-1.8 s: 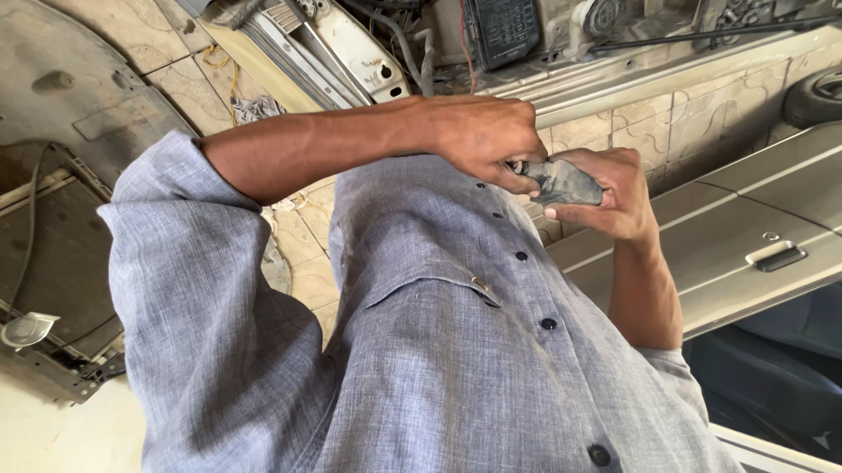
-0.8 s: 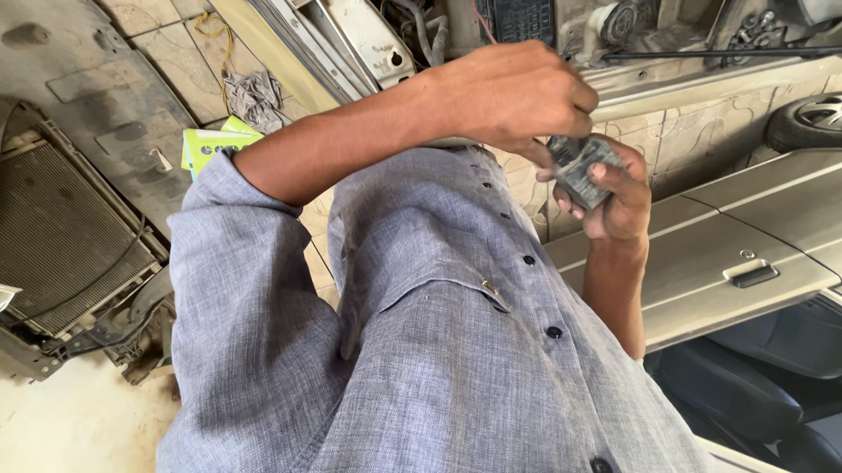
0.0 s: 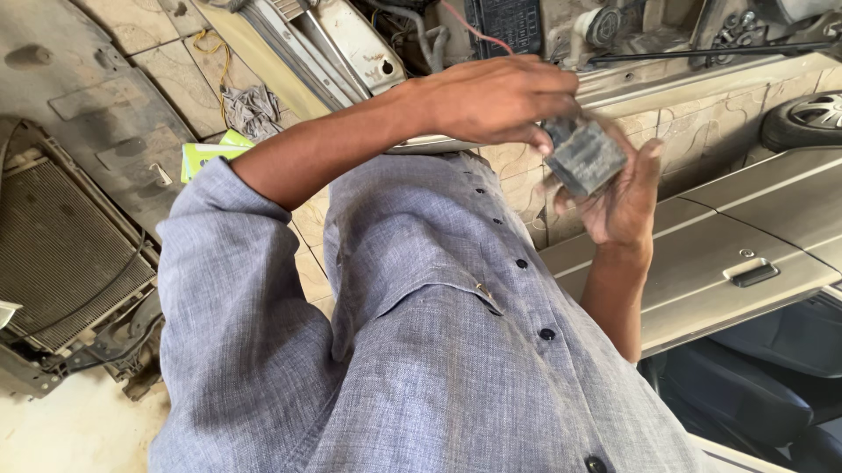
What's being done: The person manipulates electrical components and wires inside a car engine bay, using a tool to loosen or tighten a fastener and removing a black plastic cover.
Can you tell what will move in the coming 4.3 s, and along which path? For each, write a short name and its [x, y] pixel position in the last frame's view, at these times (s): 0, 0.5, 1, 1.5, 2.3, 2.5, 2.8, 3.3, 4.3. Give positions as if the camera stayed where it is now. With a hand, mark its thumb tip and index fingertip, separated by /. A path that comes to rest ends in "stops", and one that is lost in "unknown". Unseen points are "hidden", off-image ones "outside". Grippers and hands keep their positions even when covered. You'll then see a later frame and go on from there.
dusty gray relay box: [584, 156] [579, 128] [557, 132] [538, 163] [560, 60] [571, 12] outside outside outside
left hand: [538, 157]/[570, 111] [541, 132]/[560, 77] [536, 98]/[531, 94] [537, 123]/[552, 115] [580, 19]/[571, 55] outside/[589, 8] outside outside outside
right hand: [663, 147]/[579, 119] [637, 156]/[631, 142] [613, 165]/[620, 141] [546, 166]/[571, 132] [626, 111]/[623, 94] [631, 119]/[621, 107] [599, 126]/[592, 114] [593, 133]/[591, 126] [586, 137]/[584, 132]

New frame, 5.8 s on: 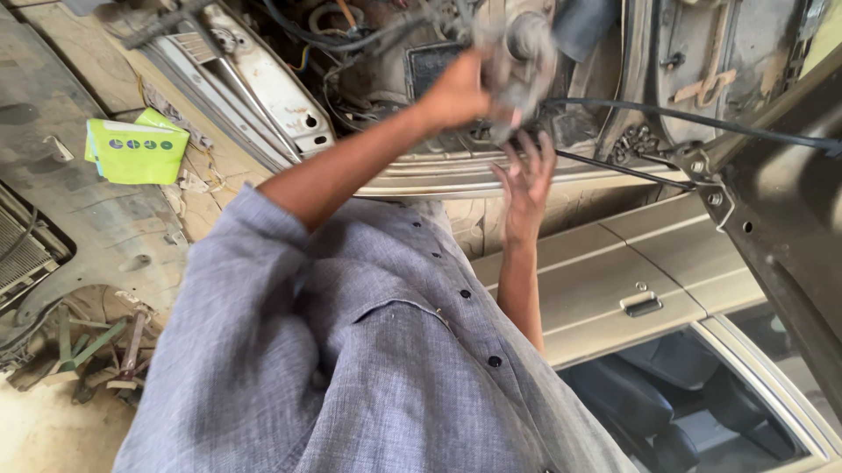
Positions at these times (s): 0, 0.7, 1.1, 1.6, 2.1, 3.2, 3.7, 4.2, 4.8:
dusty gray relay box: [507, 99] [463, 176] [468, 164] [467, 141] [466, 113] [529, 42] [534, 49] hidden hidden
black cylindrical plastic cover: [583, 25] [600, 20] outside [580, 45] [579, 29] stops
gray wiring harness: [454, 20] [402, 41] [396, 21] [388, 37] hidden [464, 8] [480, 2] outside outside
left hand: [517, 117]/[516, 67] [590, 61]/outside [593, 32]/outside [601, 34]/outside [545, 11]/outside [512, 44]/[514, 16] [535, 68]/[533, 11] [550, 2]/outside [573, 0]/outside
right hand: [510, 169]/[536, 137] [438, 182]/[449, 161] [446, 173]/[465, 153] [452, 161]/[475, 136] [466, 98]/[476, 87] [456, 190]/[464, 168] [469, 197]/[477, 180] [468, 195]/[475, 180] [472, 187]/[480, 172]

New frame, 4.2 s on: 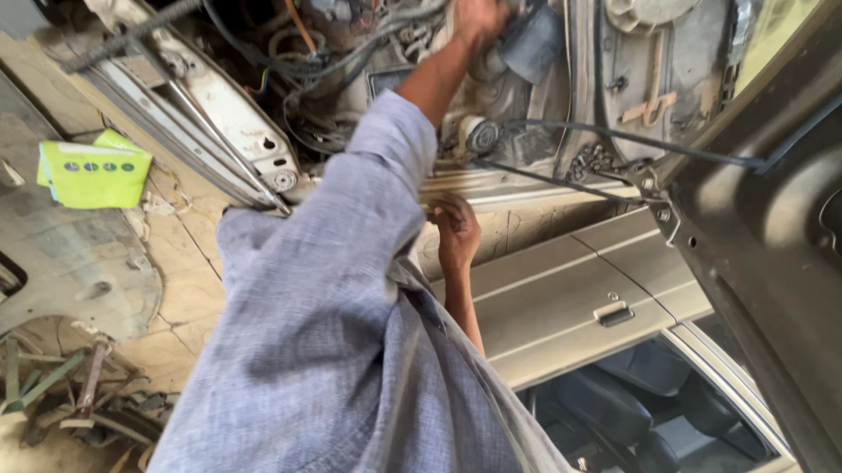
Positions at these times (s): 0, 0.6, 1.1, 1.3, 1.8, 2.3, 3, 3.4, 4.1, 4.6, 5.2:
dusty gray relay box: hidden hidden hidden hidden hidden hidden [520, 76] [519, 95] stops
gray wiring harness: [421, 16] [436, 19] [448, 28] [452, 25] [452, 23] [454, 28] [461, 33] [461, 35] [453, 42] stops
left hand: [508, 23]/outside [529, 22]/outside [510, 34]/[513, 32] [500, 61]/[517, 32] [525, 65]/[519, 6] [530, 49]/[521, 14] [523, 85]/[524, 34] [512, 103]/[507, 84] [526, 107]/[531, 90] [522, 98]/[526, 101] [518, 93]/[518, 65]
right hand: [439, 210]/[445, 194] [443, 202]/[450, 187] stops

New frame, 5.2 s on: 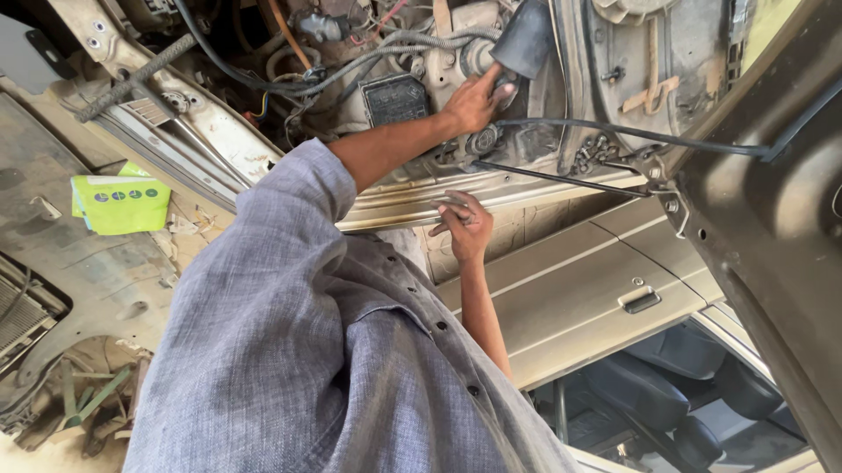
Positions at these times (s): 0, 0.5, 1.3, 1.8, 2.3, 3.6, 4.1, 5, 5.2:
gray wiring harness: [438, 41] [436, 42] [432, 46] [436, 44] [437, 44] [472, 42] [458, 39] [427, 31] [427, 31]
left hand: [510, 91]/[508, 61] [513, 83]/[490, 53] [509, 106]/[484, 84] [508, 114]/[499, 88] [497, 119]/[493, 99] [444, 49]/[442, 50] [456, 64]/[454, 63] [501, 118]/[484, 103] [487, 110]/[491, 88]

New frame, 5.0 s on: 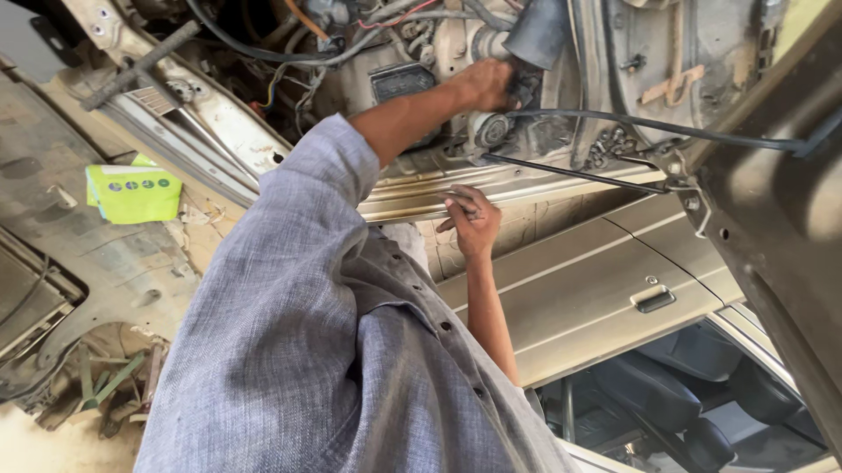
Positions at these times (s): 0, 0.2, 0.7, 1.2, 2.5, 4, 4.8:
dusty gray relay box: [522, 89] [527, 89] [528, 88] [520, 90] [524, 90] [521, 89] [525, 70]
left hand: [516, 106]/[498, 90] [502, 97]/[507, 74] [522, 102]/[506, 79] [527, 96]/[499, 89] [526, 113]/[513, 91] [531, 111]/[515, 103] [546, 77]/[527, 60]

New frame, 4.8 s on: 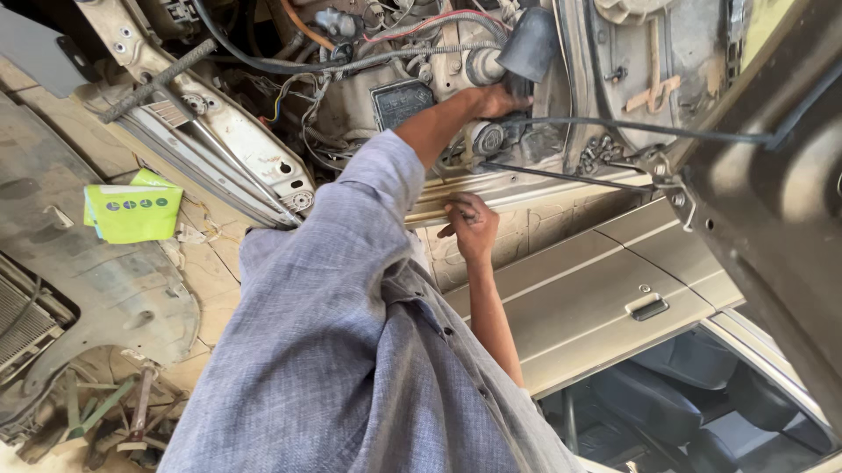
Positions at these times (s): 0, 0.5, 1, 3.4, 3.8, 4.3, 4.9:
left hand: [539, 98]/[520, 84] [387, 138]/[389, 126] [323, 195]/[315, 173] [585, 48]/[574, 29] [501, 98]/[493, 92] [504, 119]/[493, 103] [501, 124]/[490, 112]
right hand: [449, 206]/[451, 196] [444, 202]/[446, 188] [444, 200]/[447, 186] [448, 192]/[452, 179] [449, 201]/[452, 189] stops

